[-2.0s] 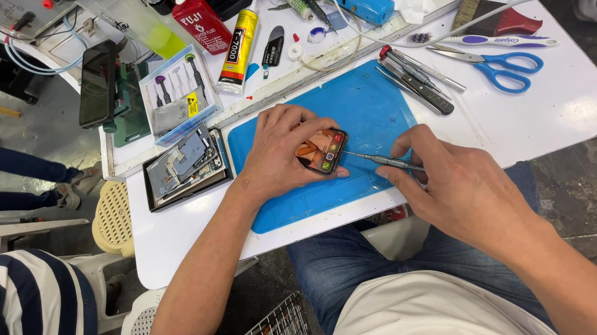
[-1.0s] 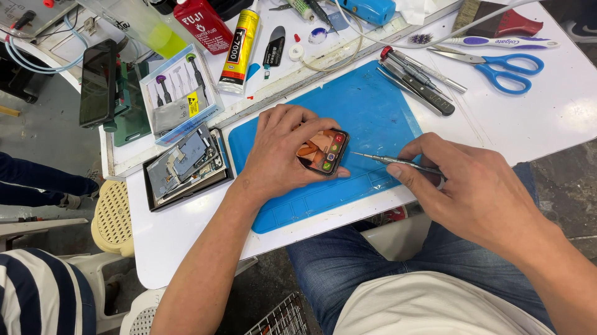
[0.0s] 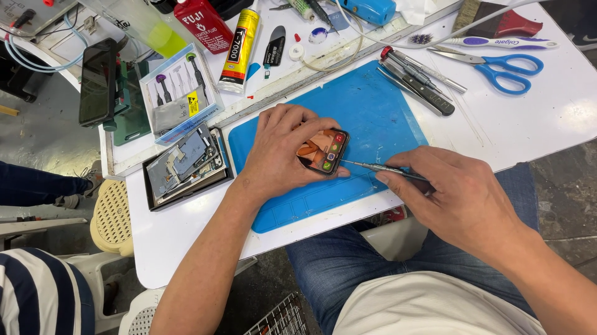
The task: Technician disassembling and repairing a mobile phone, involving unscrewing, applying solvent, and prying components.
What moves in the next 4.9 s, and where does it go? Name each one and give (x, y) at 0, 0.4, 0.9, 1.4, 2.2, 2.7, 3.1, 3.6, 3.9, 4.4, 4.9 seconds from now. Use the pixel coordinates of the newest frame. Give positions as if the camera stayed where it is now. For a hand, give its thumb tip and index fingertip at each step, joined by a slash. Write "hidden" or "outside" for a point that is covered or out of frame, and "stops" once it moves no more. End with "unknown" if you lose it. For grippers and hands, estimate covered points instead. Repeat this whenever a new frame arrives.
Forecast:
black smartphone with gold frame: (318, 149) (318, 149) (318, 150) (317, 150) (290, 133) (295, 120) (290, 122) (299, 121) (312, 128) (316, 128) (321, 129)
slim gray precision screwdriver: (387, 169) (387, 170) (386, 170) (386, 170) (452, 53) (435, 61) stops
pry knife with dark handle: (425, 93) (425, 93) (425, 93) (425, 93) (425, 93) (425, 93) (448, 77) (416, 70) (431, 79) (431, 97) (409, 161)
left hand: (345, 181)/(338, 127) (346, 181)/(339, 128) (346, 181)/(337, 128) (346, 180)/(337, 127) (333, 152)/(301, 97) (328, 129)/(289, 80) (322, 120)/(268, 82) (332, 121)/(271, 82) (348, 122)/(280, 86) (348, 121)/(284, 86) (349, 120)/(300, 93)
right hand: (387, 181)/(391, 167) (385, 179)/(405, 184) (385, 187)/(403, 179) (380, 188)/(399, 167) (460, 64)/(462, 51) (428, 106)/(449, 97) (454, 93)/(464, 81) (393, 100)/(394, 86) (367, 92)/(388, 82) (362, 106)/(379, 97) (361, 134)/(371, 134)

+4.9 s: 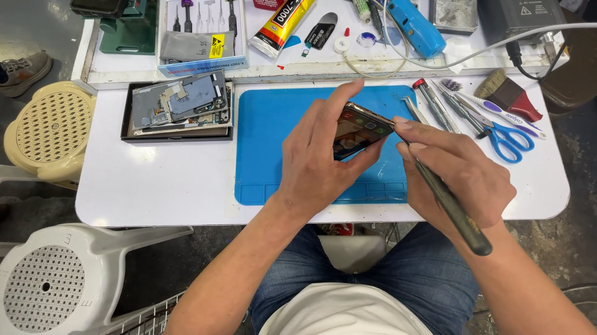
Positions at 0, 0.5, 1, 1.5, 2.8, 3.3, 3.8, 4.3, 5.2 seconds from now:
black smartphone with gold frame: (358, 131) (355, 130) (355, 129) (361, 135) (352, 144) (347, 147) (346, 149) (349, 150) (340, 142)
pry knife with dark handle: (440, 191) (414, 191) (431, 183) (475, 174) (475, 152) (454, 143) (448, 135) (442, 143) (409, 127)
left hand: (383, 133)/(361, 89) (378, 131)/(356, 88) (380, 132)/(356, 87) (392, 145)/(363, 91) (381, 163)/(359, 90) (379, 165)/(356, 93) (380, 166)/(355, 94) (379, 168)/(356, 96) (366, 169)/(346, 92)
right hand: (400, 151)/(415, 155) (390, 145)/(398, 148) (391, 137)/(404, 145) (409, 144)/(417, 143) (400, 147)/(408, 139) (378, 132)/(386, 131) (378, 131)/(374, 126) (373, 139)/(369, 136) (365, 130)/(358, 127)

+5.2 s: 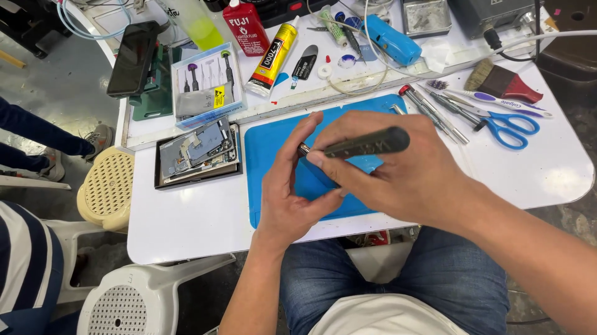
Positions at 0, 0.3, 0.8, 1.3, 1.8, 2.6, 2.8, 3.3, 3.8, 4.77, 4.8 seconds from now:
black smartphone with gold frame: (315, 166) (315, 164) (306, 154) (306, 153) (308, 155) (325, 177) (329, 173) (333, 169) stops
pry knife with dark handle: (359, 146) (403, 141) (405, 194) (374, 178) (368, 180) (364, 191) (370, 193) (377, 194) stops
left hand: (345, 184)/(311, 123) (342, 177)/(305, 119) (335, 163)/(284, 113) (335, 163)/(311, 145) (328, 165)/(312, 146) (320, 159)/(322, 154) (320, 161)/(327, 156) stops
right hand: (317, 157)/(314, 154) (332, 146)/(327, 139) (401, 179)/(367, 149) (355, 168)/(354, 161) (345, 168)/(340, 158) (344, 166)/(341, 165) (349, 166)/(346, 166) (346, 169)/(348, 170) (342, 171)/(342, 171) (347, 177)/(350, 181) (348, 177)/(349, 181)

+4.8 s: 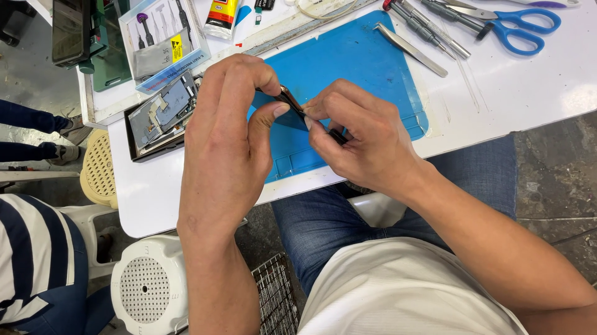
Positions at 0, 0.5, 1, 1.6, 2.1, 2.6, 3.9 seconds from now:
black smartphone with gold frame: (289, 108) (295, 109) (293, 107) (292, 109) (288, 101) (260, 99) (275, 79)
pry knife with dark handle: (334, 134) (340, 137) (340, 139) (341, 129) (342, 123) (434, 62) (448, 67)
left hand: (269, 99)/(274, 95) (273, 100)/(277, 93) (271, 101)/(275, 91) (270, 104)/(272, 96) (276, 105)/(271, 93) (275, 70)/(239, 73) (256, 95)/(262, 72)
right hand: (314, 118)/(315, 122) (321, 121)/(318, 126) (321, 131)/(322, 135) (314, 119)/(310, 116) (312, 119)/(317, 127) (426, 35)/(421, 17) (287, 54)/(276, 59)

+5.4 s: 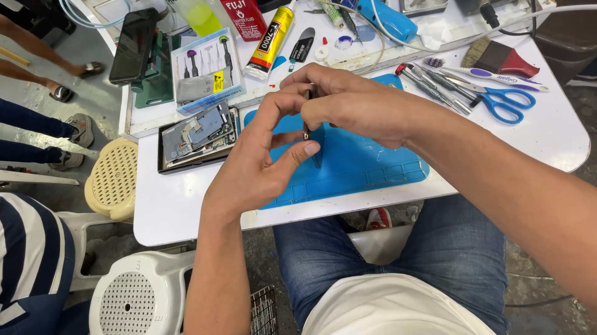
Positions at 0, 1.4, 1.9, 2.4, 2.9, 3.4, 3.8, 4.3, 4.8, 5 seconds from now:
black smartphone with gold frame: (312, 132) (297, 134) (295, 136) (291, 130) (297, 124) (294, 127) (305, 143) (341, 146) stops
left hand: (315, 139)/(312, 111) (297, 139)/(301, 127) (296, 139)/(295, 127) (291, 139)/(292, 124) (293, 138)/(296, 117) (310, 150)/(301, 113) (327, 166)/(291, 120) (342, 183)/(325, 154) (319, 165)/(315, 126) (314, 148)/(321, 117)
right hand: (311, 122)/(278, 99) (316, 141)/(283, 118) (311, 143)/(269, 106) (316, 152)/(282, 72) (321, 158)/(300, 83) (320, 163)/(298, 90) (339, 108)/(327, 135) (332, 157)/(323, 130) (337, 165)/(322, 132) (335, 140)/(330, 117)

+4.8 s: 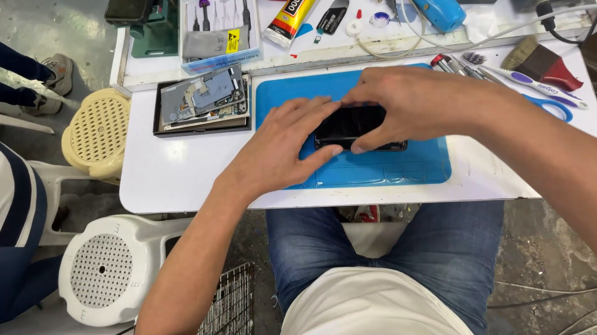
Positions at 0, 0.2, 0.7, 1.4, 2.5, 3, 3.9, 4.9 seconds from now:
black smartphone with gold frame: (359, 128) (360, 133) (360, 121) (358, 116) (363, 121) (366, 125) (364, 132) (358, 134)
pry knife with dark handle: (484, 120) (484, 120) (484, 120) (484, 120) (484, 120) (484, 120) (484, 120) (470, 107)
left hand: (339, 149)/(340, 105) (335, 129)/(349, 96) (349, 98)/(361, 90) (338, 90)/(350, 84) (343, 92)/(352, 78) (347, 122)/(370, 103) (346, 114)/(365, 105) (344, 108)/(360, 103)
right hand: (357, 151)/(342, 113) (362, 124)/(356, 97) (378, 174)/(379, 130) (371, 155)/(375, 126) (510, 99)/(507, 93) (532, 60)/(531, 73) (510, 91)/(510, 85) (485, 108)/(500, 101)

